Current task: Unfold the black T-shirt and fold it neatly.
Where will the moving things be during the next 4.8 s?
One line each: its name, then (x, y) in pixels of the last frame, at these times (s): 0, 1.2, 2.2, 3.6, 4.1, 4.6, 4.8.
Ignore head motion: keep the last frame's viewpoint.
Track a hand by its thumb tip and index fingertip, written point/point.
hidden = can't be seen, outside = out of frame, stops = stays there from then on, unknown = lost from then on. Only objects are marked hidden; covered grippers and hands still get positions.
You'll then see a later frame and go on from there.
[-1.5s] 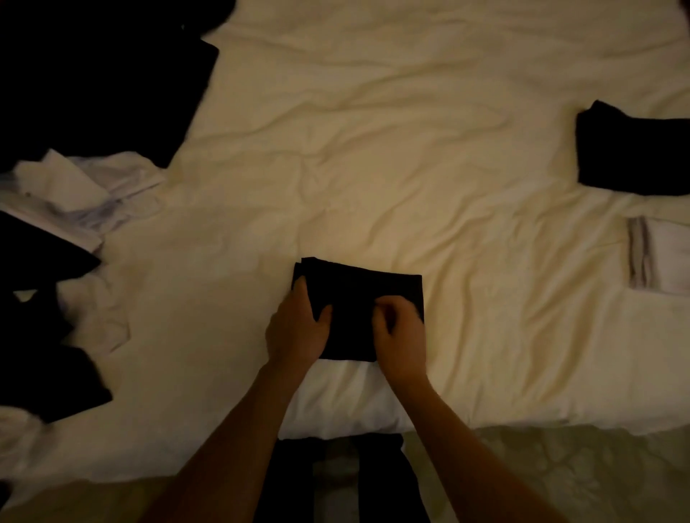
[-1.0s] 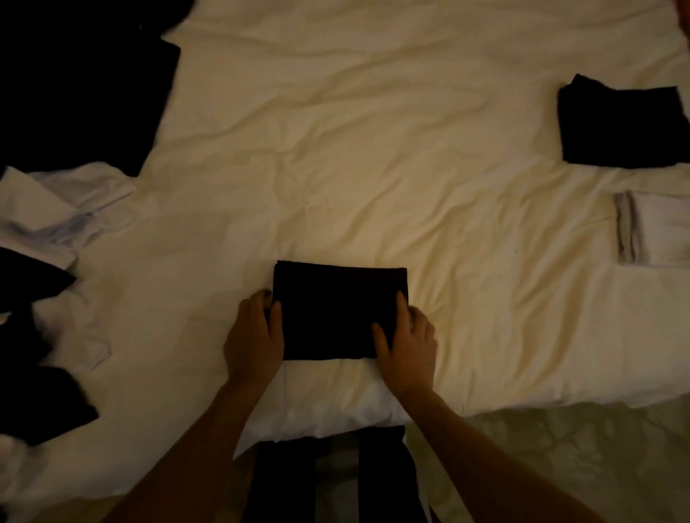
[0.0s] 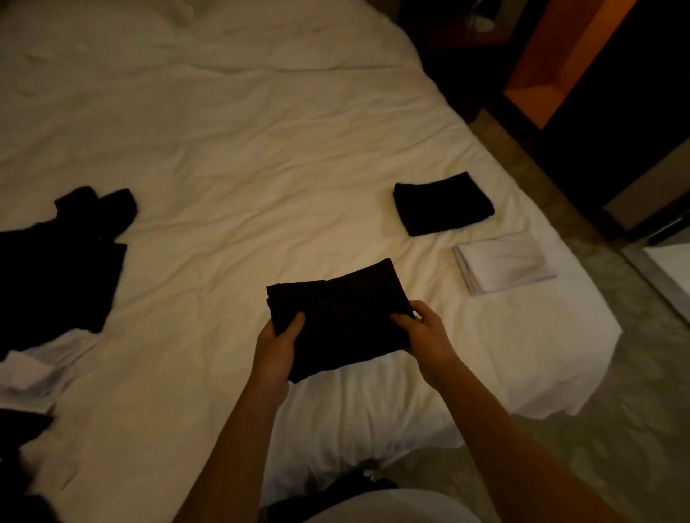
folded black garment: (342, 320) (465, 221) (436, 217) (438, 207) stops
black T-shirt with circular print: (65, 270) (65, 270) (65, 270) (65, 270) (68, 263) (72, 260) (50, 257)
left hand: (304, 313)/(300, 304) (452, 197)/(446, 192) (429, 197)/(416, 184) (116, 295)/(117, 302) (10, 317)/outside (28, 289)/(28, 297) outside
right hand: (394, 316)/(392, 310) (529, 194)/(526, 193) (477, 187)/(478, 184) (159, 280)/(162, 284) (43, 303)/(39, 279) (48, 290)/(38, 278) (14, 273)/(17, 266)

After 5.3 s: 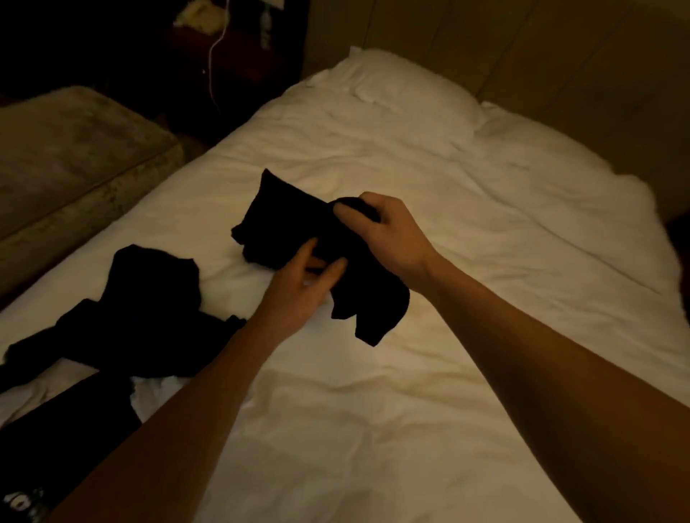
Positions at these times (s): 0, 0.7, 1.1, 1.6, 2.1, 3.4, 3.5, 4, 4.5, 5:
black T-shirt with circular print: (340, 253) (598, 446) outside outside outside hidden hidden hidden hidden hidden
left hand: (345, 265)/(330, 238) (531, 410)/(510, 395) unknown
right hand: (337, 208)/(347, 229) outside unknown

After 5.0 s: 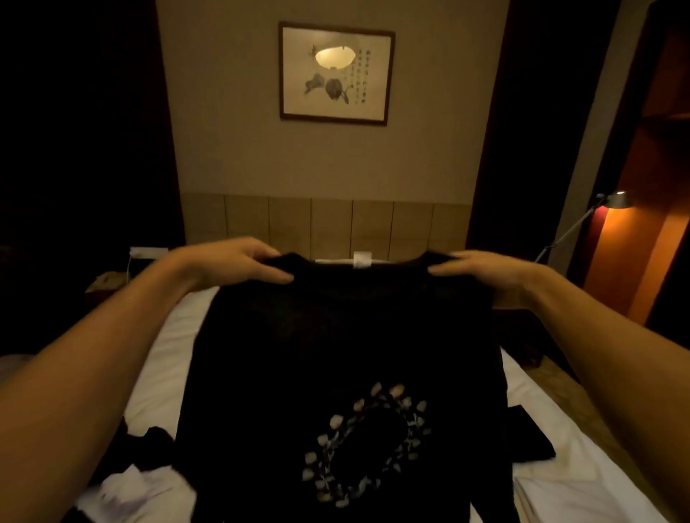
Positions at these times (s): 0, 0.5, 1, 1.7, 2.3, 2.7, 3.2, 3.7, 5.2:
black T-shirt with circular print: (350, 415) (353, 493) (341, 478) (347, 488) (342, 489) (335, 485) (344, 491) (344, 501) (351, 498)
left hand: (286, 278)/(292, 284) (291, 389)/(294, 395) (306, 382)/(304, 389) (315, 405)/(311, 413) (272, 456)/(273, 462) (257, 453)/(249, 472) (217, 450)/(204, 468) (208, 475)/(196, 481) (384, 487)/(386, 485)
right hand: (433, 272)/(422, 274) (399, 389)/(403, 395) (381, 385)/(389, 393) (370, 414)/(376, 414) (289, 430)/(290, 429) (264, 454)/(278, 433) (241, 456)/(256, 444) (257, 455)/(266, 449) (434, 434)/(435, 440)

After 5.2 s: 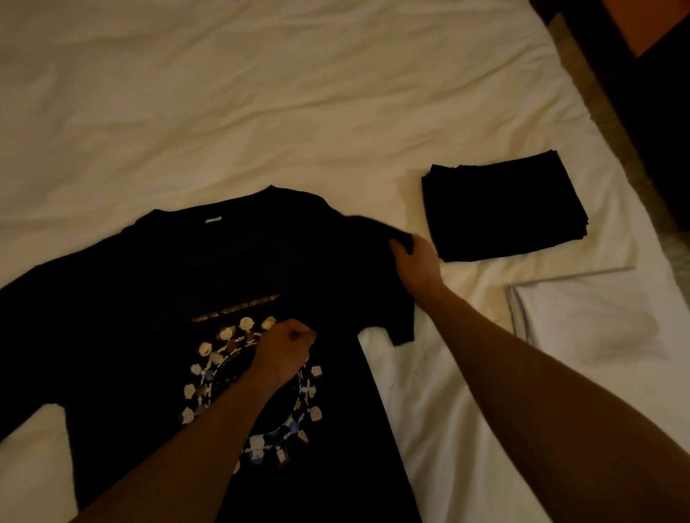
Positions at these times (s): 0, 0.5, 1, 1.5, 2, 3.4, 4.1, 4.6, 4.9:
black T-shirt with circular print: (248, 383) (250, 383) (248, 382) (248, 383) (254, 396) (244, 473) (246, 464) (255, 442) (263, 433)
left hand: (307, 336)/(309, 340) (314, 329)/(319, 336) (312, 336)/(317, 339) (311, 340)/(315, 343) (230, 471)/(224, 459) outside outside outside outside
right hand: (395, 240)/(396, 242) (372, 258)/(385, 229) (396, 254)/(401, 246) (452, 230)/(484, 208) (363, 410)/(395, 390) outside outside outside outside

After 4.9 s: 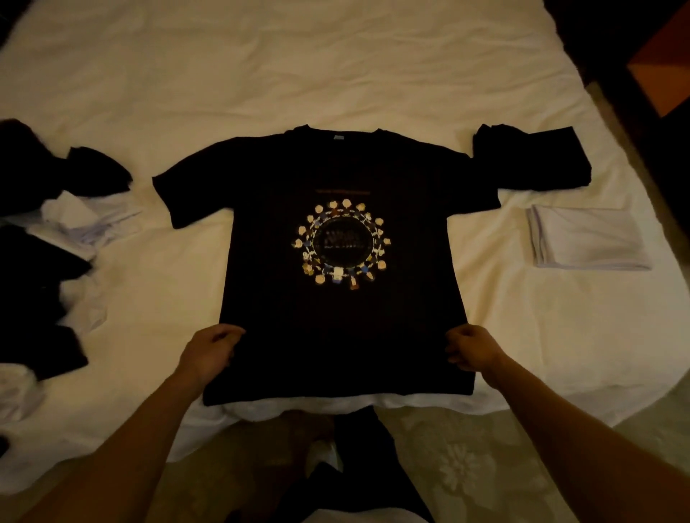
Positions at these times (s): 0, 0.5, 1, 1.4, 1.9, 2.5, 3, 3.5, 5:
black T-shirt with circular print: (343, 259) (343, 259) (343, 259) (331, 240) (304, 214) (341, 238) (351, 220) (375, 213) (344, 243)
left hand: (236, 334)/(247, 336) (221, 247)/(228, 253) (167, 178)/(152, 185) (167, 173)/(166, 173) (209, 99)/(202, 100) (336, 179)/(337, 179) (414, 159)/(415, 163) (467, 169)/(457, 169) (344, 194)/(319, 167)
right hand: (453, 339)/(447, 343) (357, 258)/(353, 263) (215, 221)/(213, 227) (180, 211)/(185, 215) (221, 177)/(223, 177) (320, 209)/(314, 218) (457, 195)/(459, 211) (482, 205)/(486, 206) (381, 195)/(394, 184)

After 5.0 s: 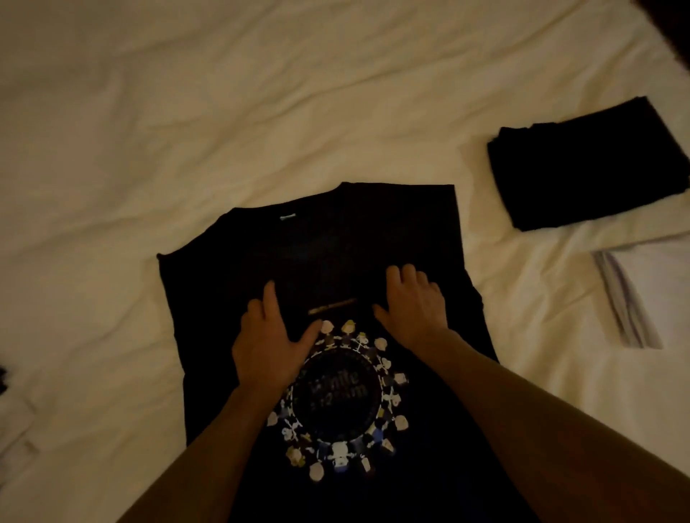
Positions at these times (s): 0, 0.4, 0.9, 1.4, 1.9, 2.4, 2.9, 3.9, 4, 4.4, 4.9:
black T-shirt with circular print: (340, 388) (336, 381) (337, 385) (329, 373) (320, 343) (323, 332) (332, 333) (317, 356) (321, 373) (342, 418) (342, 430)
left hand: (319, 319)/(269, 282) (302, 309)/(279, 276) (322, 327)/(311, 287) (220, 228)/(190, 212) (210, 188)/(205, 189) (219, 214)/(195, 194) (202, 222)/(193, 196) (166, 231)/(165, 227) (167, 270)/(170, 262) (218, 399)/(222, 386) (224, 395)/(211, 370)
right hand: (373, 297)/(389, 269) (357, 294)/(362, 292) (350, 303)/(356, 301) (374, 196)/(393, 170) (367, 156)/(376, 151) (321, 252)/(342, 240) (343, 184)/(359, 168) (376, 167)/(396, 169) (385, 203)/(399, 200) (438, 344)/(432, 325) (410, 370)/(411, 354)

